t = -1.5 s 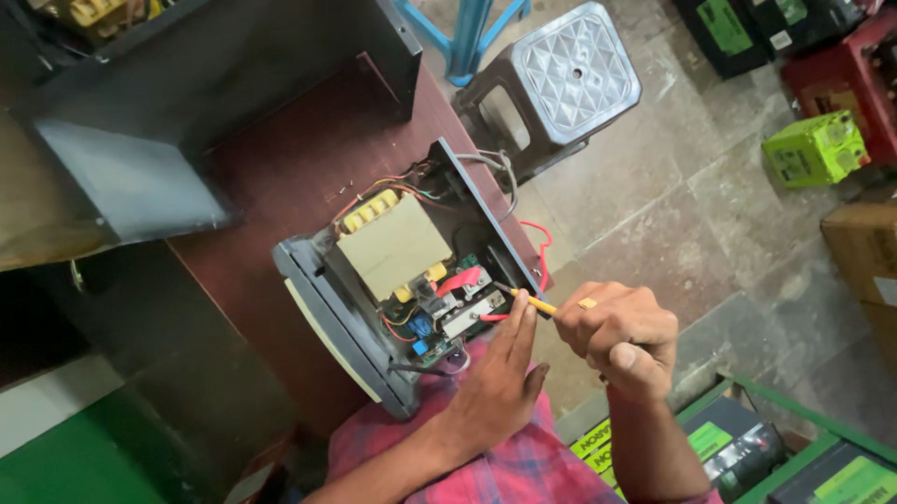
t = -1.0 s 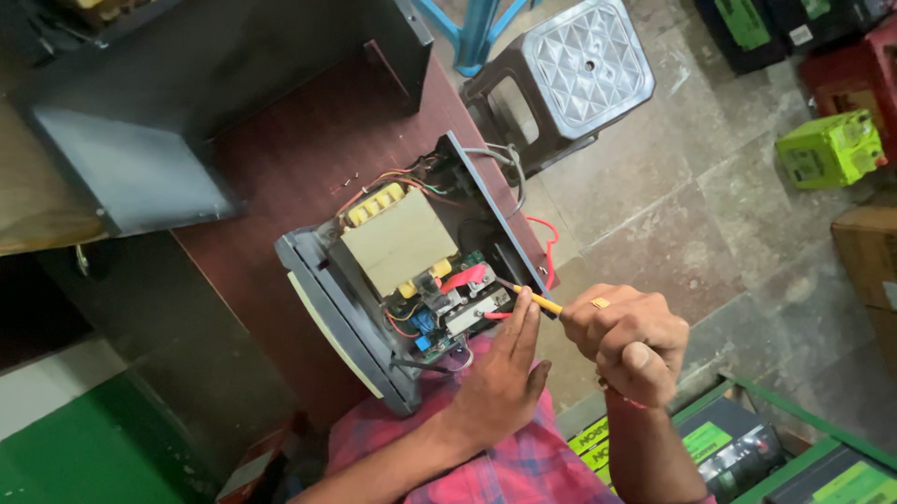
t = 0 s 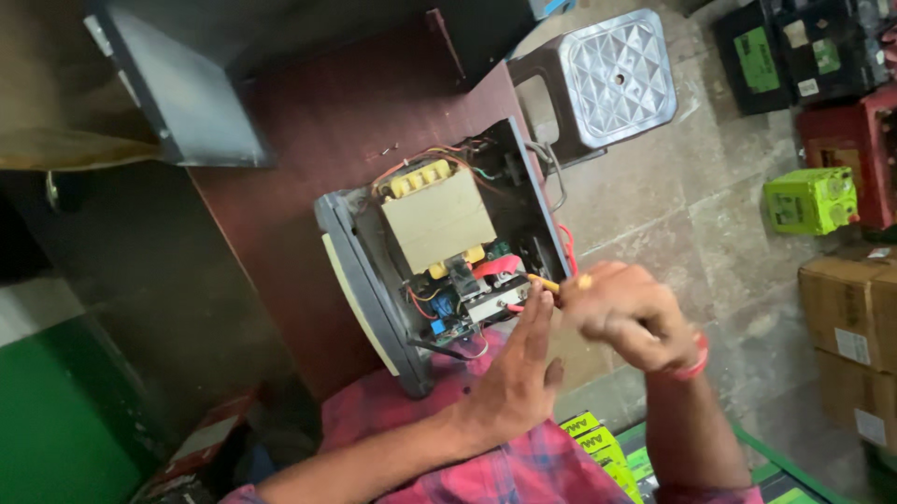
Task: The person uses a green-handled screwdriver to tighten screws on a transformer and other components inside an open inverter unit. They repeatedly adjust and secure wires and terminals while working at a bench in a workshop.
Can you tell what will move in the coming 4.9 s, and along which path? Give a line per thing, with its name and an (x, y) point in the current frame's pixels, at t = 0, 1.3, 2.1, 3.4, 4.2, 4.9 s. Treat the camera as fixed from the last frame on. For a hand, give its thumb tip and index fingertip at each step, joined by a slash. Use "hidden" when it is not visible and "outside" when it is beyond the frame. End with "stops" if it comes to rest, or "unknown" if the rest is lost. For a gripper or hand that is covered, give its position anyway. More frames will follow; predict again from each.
green-handled screwdriver with yellow shaft: (554, 287) (556, 328) (546, 281) (557, 317) (543, 312) (558, 298)
left hand: (562, 361)/(544, 297) (527, 289)/(542, 282) (500, 271)/(508, 247) (514, 271)/(519, 270) (518, 283)/(528, 282) (514, 286)/(531, 253)
right hand: (596, 308)/(570, 312) (543, 315)/(523, 311) (548, 300)/(519, 293) (518, 325)/(509, 285) (534, 359)/(520, 346) (596, 323)/(585, 325)

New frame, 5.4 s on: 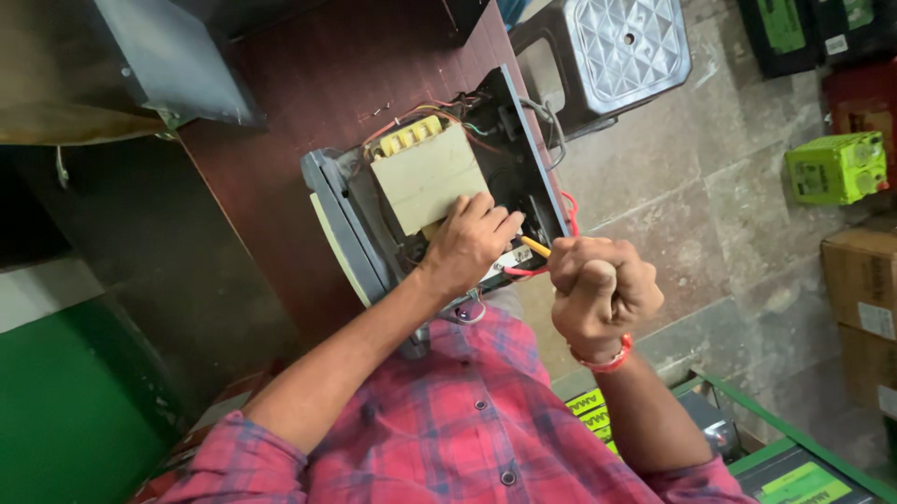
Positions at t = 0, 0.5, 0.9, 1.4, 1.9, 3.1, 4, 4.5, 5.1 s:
green-handled screwdriver with yellow shaft: (547, 253) (540, 254) (531, 245) (538, 234) (544, 241) (476, 295) (496, 325) (497, 298) (458, 300)
left hand: (504, 236)/(517, 214) (506, 236)/(518, 215) (510, 240)/(521, 216) (505, 233)/(511, 219) (506, 234)/(516, 218) (443, 264)/(449, 244) (476, 281)/(475, 273) (465, 286)/(474, 255) (483, 284)/(483, 267)
right hand: (603, 262)/(577, 263) (582, 282)/(566, 280) (552, 298)/(530, 311) (579, 260)/(563, 263) (614, 256)/(590, 254) (525, 297)/(520, 300) (461, 353)/(447, 337) (553, 285)/(551, 275) (493, 275)/(478, 266)

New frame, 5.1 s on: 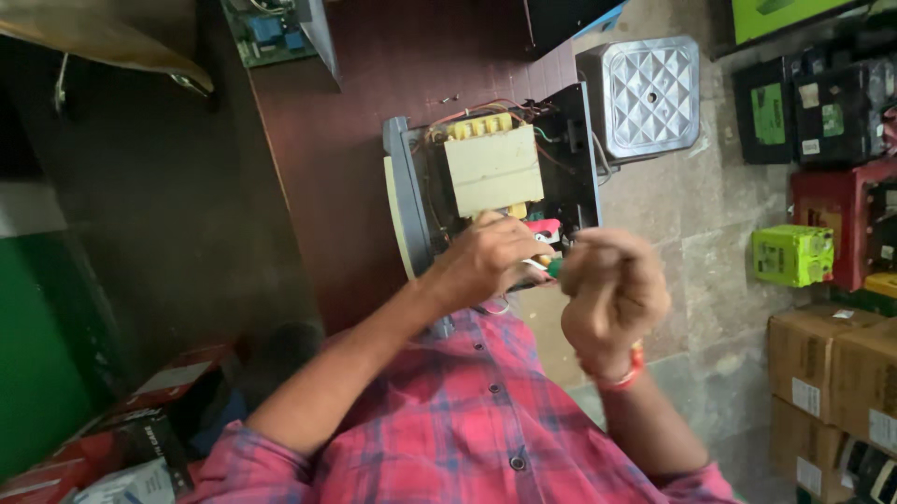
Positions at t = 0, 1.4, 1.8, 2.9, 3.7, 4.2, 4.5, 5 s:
green-handled screwdriver with yellow shaft: (555, 266) hidden hidden hidden hidden (603, 331) (589, 323) (567, 310)
left hand: (540, 273)/(543, 257) (529, 268)/(551, 259) (537, 267)/(552, 259) (533, 280)/(549, 266) (541, 296)/(550, 276) (541, 297)/(551, 280) (537, 299)/(550, 280) (533, 299)/(543, 282)
right hand: (595, 247)/(584, 236) (565, 258)/(549, 264) (585, 266)/(564, 273) (562, 284)/(547, 294) (572, 303)/(556, 308) (562, 350)/(552, 342) (567, 323)/(551, 330) (574, 322)/(559, 321)

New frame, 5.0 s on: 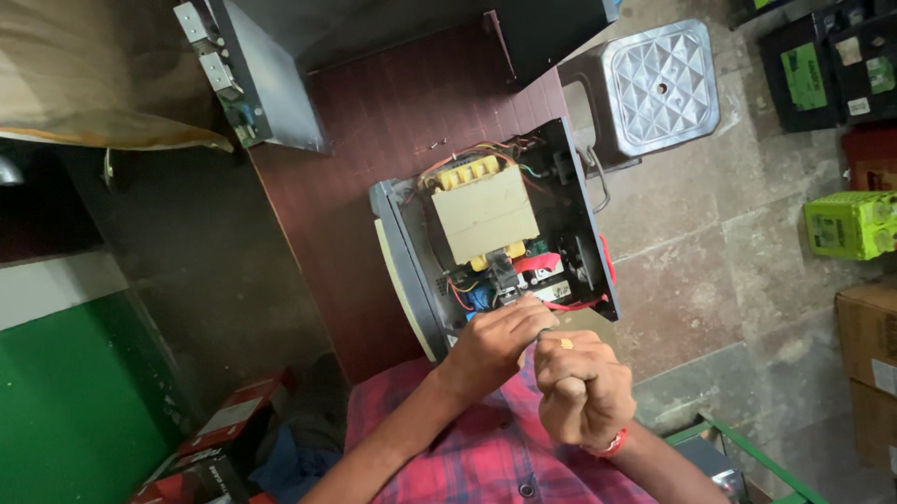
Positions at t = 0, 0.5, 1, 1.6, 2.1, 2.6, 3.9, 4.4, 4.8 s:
green-handled screwdriver with yellow shaft: (563, 357) (545, 344) (703, 380) (606, 316) (605, 299) (609, 303) (505, 390) (475, 382) (466, 397)
open inverter unit with cream transformer: (491, 244) (491, 244) (491, 244) (491, 238) (485, 236) (491, 242) (461, 281) (438, 280) (443, 285)
left hand: (539, 336)/(546, 320) (542, 334)/(551, 320) (417, 309)/(393, 282) (439, 291)/(392, 275) (438, 299)/(391, 282) (444, 305)/(388, 283) (442, 343)/(423, 336) (434, 337)/(412, 333) (436, 338)/(412, 337)
right hand: (564, 379)/(552, 375) (570, 345)/(570, 340) (659, 347)/(661, 338) (592, 305)/(601, 286) (596, 297)/(599, 274) (598, 298)/(604, 274) (488, 369)/(481, 375) (457, 372)/(451, 386) (454, 375)/(446, 362)

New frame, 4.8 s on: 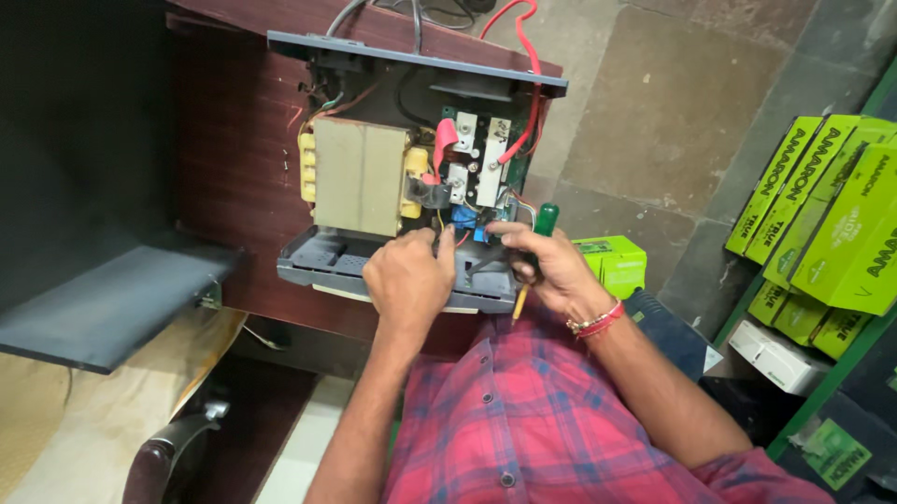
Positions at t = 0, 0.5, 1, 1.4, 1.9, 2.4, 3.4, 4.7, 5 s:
green-handled screwdriver with yellow shaft: (537, 249) (580, 160) (602, 182) (504, 158) (520, 130) (500, 112) (524, 11) (689, 122) (679, 118)
open inverter unit with cream transformer: (415, 174) (424, 177) (407, 168) (395, 156) (387, 145) (337, 152) (429, 147) (453, 167) (432, 176)
left hand: (450, 229)/(431, 246) (450, 238)/(436, 254) (442, 232)/(418, 206) (440, 226)/(419, 175) (431, 228)/(417, 170) (383, 255)/(364, 220) (368, 267)/(407, 239) (371, 235)/(323, 219) (338, 217)/(308, 197)
right hand: (507, 240)/(492, 233) (547, 164)/(547, 170) (563, 177)/(582, 158) (495, 173)/(466, 94) (491, 133)/(480, 80) (468, 99)/(453, 56) (495, 27)/outside (646, 89)/(634, 67) (640, 89)/(634, 62)

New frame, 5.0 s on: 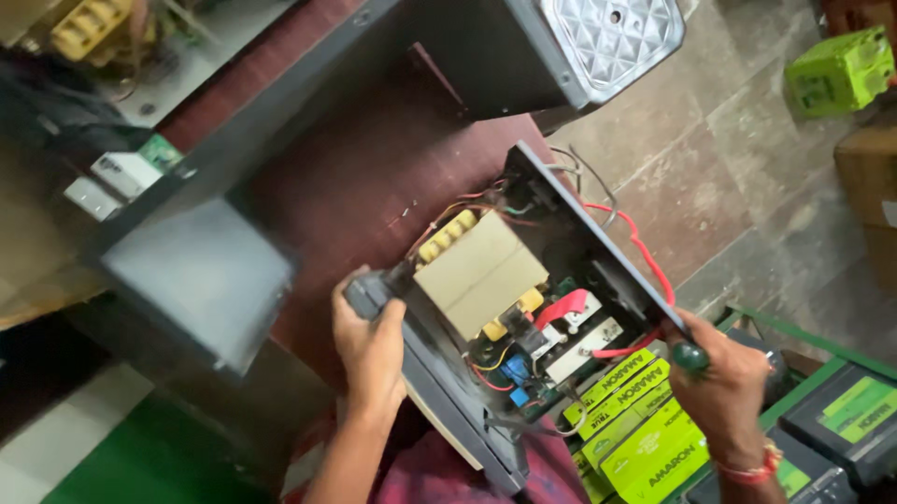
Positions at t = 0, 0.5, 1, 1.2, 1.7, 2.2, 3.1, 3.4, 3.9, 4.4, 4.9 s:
green-handled screwdriver with yellow shaft: (688, 358) (730, 306) (692, 353) (666, 370) (637, 352) (633, 345) (629, 342) (641, 350) (626, 356) (529, 411) (445, 426)
open inverter unit with cream transformer: (507, 311) (519, 285) (510, 289) (506, 294) (501, 287) (505, 285) (493, 281) stops
left hand: (397, 301)/(366, 267) (396, 229)/(380, 226) (399, 254)/(371, 229) (404, 269)/(363, 227) (409, 284)/(360, 239) (446, 301)/(419, 268) (512, 331)/(523, 321) (523, 351)/(537, 323) (403, 243)/(400, 233) (380, 273)/(380, 264) (377, 283)/(379, 274)
right hand: (666, 328)/(670, 312) (694, 281)/(709, 275) (672, 320)/(684, 308) (655, 331)/(660, 320) (628, 321)/(635, 309) (622, 325)/(630, 307) (611, 330)/(626, 309) (615, 340)/(651, 313) (606, 356)/(629, 336) (509, 400)/(528, 391) (433, 415)/(455, 396)

